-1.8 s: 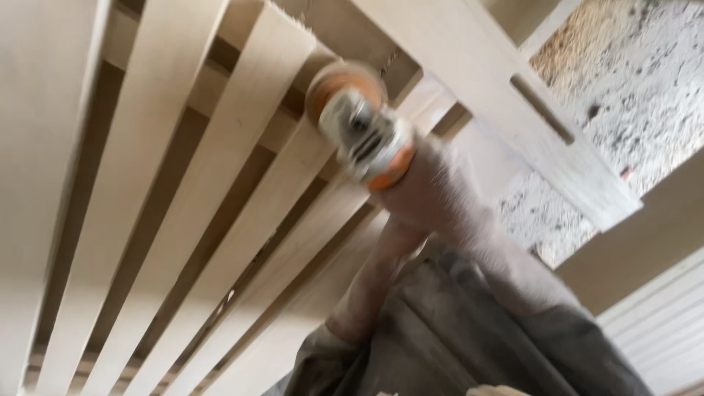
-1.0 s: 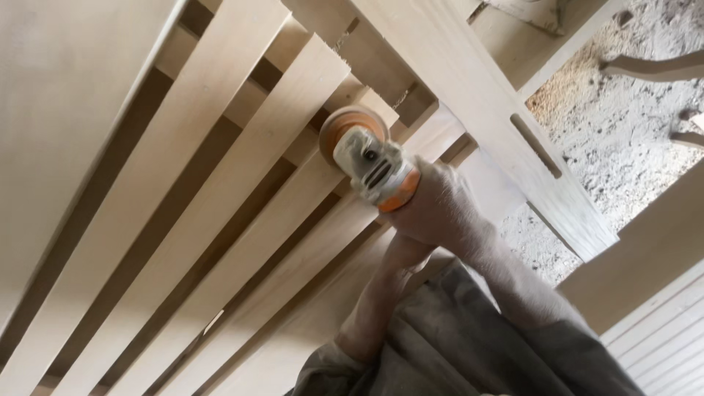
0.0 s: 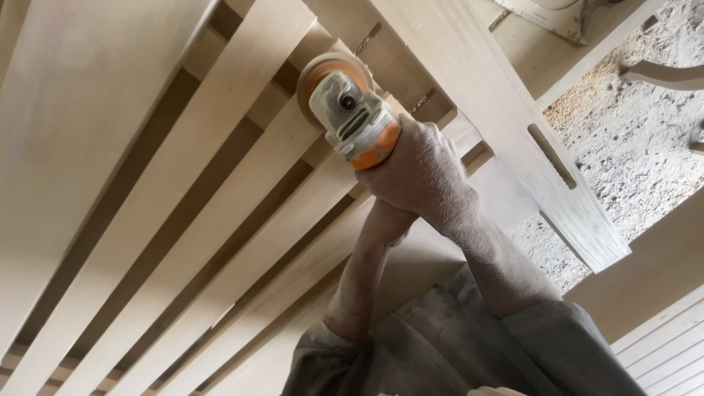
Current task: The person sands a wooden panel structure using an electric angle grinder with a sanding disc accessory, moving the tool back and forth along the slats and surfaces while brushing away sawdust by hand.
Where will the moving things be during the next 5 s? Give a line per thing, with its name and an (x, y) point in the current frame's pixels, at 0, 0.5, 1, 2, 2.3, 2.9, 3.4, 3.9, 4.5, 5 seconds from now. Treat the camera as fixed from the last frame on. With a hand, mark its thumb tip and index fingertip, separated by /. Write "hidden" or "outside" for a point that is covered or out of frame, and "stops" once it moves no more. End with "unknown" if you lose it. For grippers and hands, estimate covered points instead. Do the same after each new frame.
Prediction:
orange and grey angle grinder with sanding disc: (373, 143) (364, 157) (386, 140) (392, 129) (383, 123) (324, 90) (313, 98) (289, 91) (496, 219) (488, 277)
left hand: (431, 192)/(423, 161) (438, 199)/(428, 159) (441, 199)/(430, 155) (448, 189)/(444, 157) (442, 190)/(438, 154) (396, 155)/(384, 115) (396, 147)/(388, 113) (372, 159)/(356, 131) (225, 132)/(157, 126) (167, 214)/(126, 194)
right hand: (356, 167)/(381, 148) (356, 167)/(377, 148) (358, 163)/(376, 148) (360, 166)/(378, 152) (358, 155)/(373, 141) (302, 121)/(315, 101) (309, 112)/(324, 100) (291, 128)/(303, 109) (480, 226)/(477, 198) (476, 273)/(478, 261)

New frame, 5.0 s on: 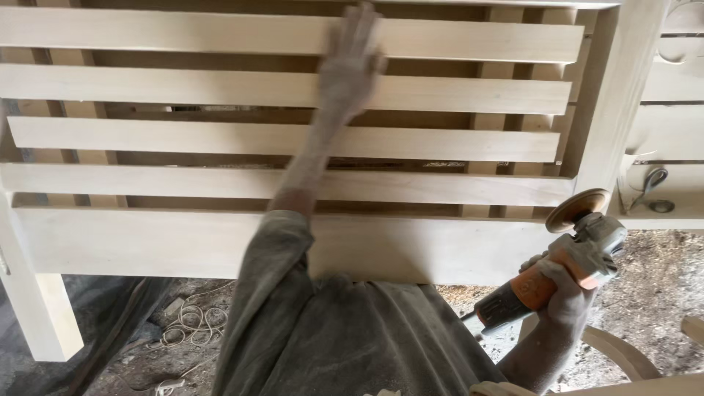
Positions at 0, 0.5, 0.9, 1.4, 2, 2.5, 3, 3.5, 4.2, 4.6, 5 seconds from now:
orange and grey angle grinder with sanding disc: (553, 272) (484, 283) (461, 320) outside (335, 385) (313, 184) (263, 66) (339, 74) (157, 53) (203, 56) (322, 76)
left hand: (383, 51)/(374, 13) (173, 26)/(145, 2) (314, 49)/(301, 3) (80, 113)/(54, 84) (222, 50)/(198, 12) (214, 26)/outside (27, 18)/outside (16, 21)/outside outside (10, 23)/outside (116, 34)/outside
right hand: (547, 264)/(555, 256) (478, 278)/(489, 260) (453, 316)/(467, 299) outside/(409, 382) (325, 390)/(343, 379) (293, 179)/(316, 159) (242, 75)/(262, 71) (316, 81)/(338, 75) (142, 72)/(158, 60) (185, 73)/(205, 61) (301, 88)/(322, 73)

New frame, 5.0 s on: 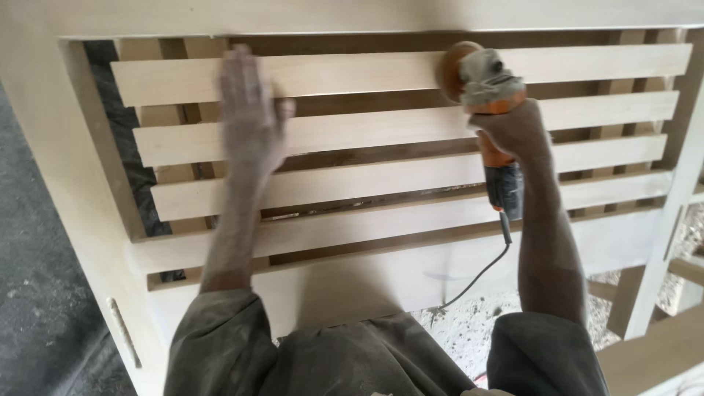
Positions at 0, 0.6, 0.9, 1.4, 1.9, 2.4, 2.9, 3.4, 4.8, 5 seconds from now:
orange and grey angle grinder with sanding disc: (493, 112) (597, 111) (597, 144) (492, 271) (424, 310) (436, 330) (397, 338) (307, 351) (312, 352) (302, 350)
left hand: (287, 95)/(253, 55) (351, 90)/(337, 51) (166, 116)/(131, 84) (158, 316)/(129, 297) (265, 288)/(239, 262) (165, 325)/(129, 313) (386, 371)/(376, 331) outside/(337, 364) (172, 334)/(155, 306) (166, 330)/(151, 300)
right hand: (471, 125)/(486, 109) (576, 114)/(585, 102) (587, 143)/(596, 128) (485, 264)/(492, 248) (413, 311)/(419, 280) (428, 336)/(433, 304) (380, 344)/(390, 321) (274, 370)/(292, 354) (295, 354)/(309, 338) (286, 353)/(299, 340)

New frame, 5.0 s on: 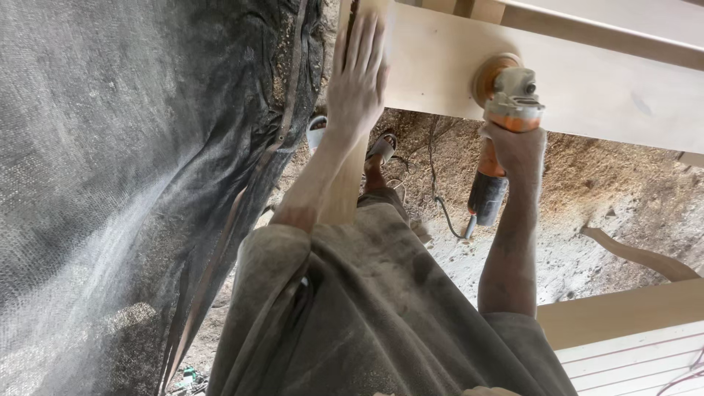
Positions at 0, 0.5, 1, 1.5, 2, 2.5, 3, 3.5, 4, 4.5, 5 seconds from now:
orange and grey angle grinder with sanding disc: (505, 132) (432, 94) (410, 10) outside (442, 25) (392, 141) (369, 188) (365, 186) (364, 187) (378, 181) (389, 181)
left hand: (386, 63)/(377, 25) (357, 199)/(349, 173) (355, 212)/(345, 185) (352, 219)/(336, 195) (362, 227)/(347, 219) (407, 210)/(396, 200) (451, 198)/(419, 174) (433, 184)/(425, 169) (434, 185)/(425, 169) (447, 182)/(436, 167) (458, 183)/(446, 169)
right hand: (486, 132)/(498, 126) (412, 110)/(425, 94) (392, 36)/(401, 9) outside (414, 36)/(424, 10) (377, 159)/(373, 130) (372, 208)/(369, 178) (369, 209)/(372, 178) (368, 211)/(370, 183) (380, 212)/(376, 183) (388, 212)/(390, 187)

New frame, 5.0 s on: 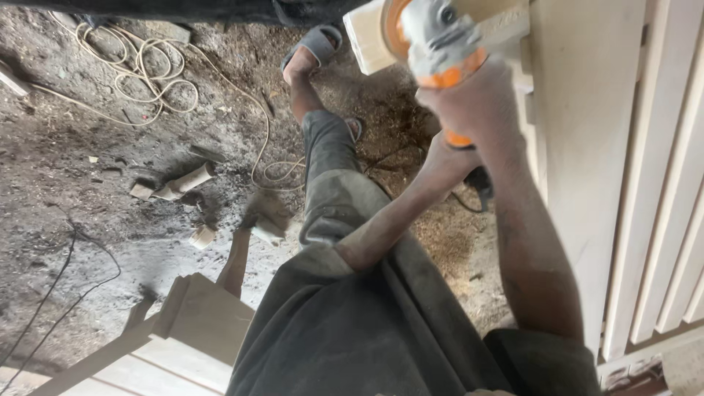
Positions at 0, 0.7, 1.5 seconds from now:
orange and grey angle grinder with sanding disc: (451, 75) (443, 80) (511, 54)
left hand: (495, 151)/(488, 134) (488, 151)/(480, 136) (547, 131)/(536, 113)
right hand: (421, 97)/(446, 80) (411, 101)/(447, 86) (483, 65)/(514, 55)

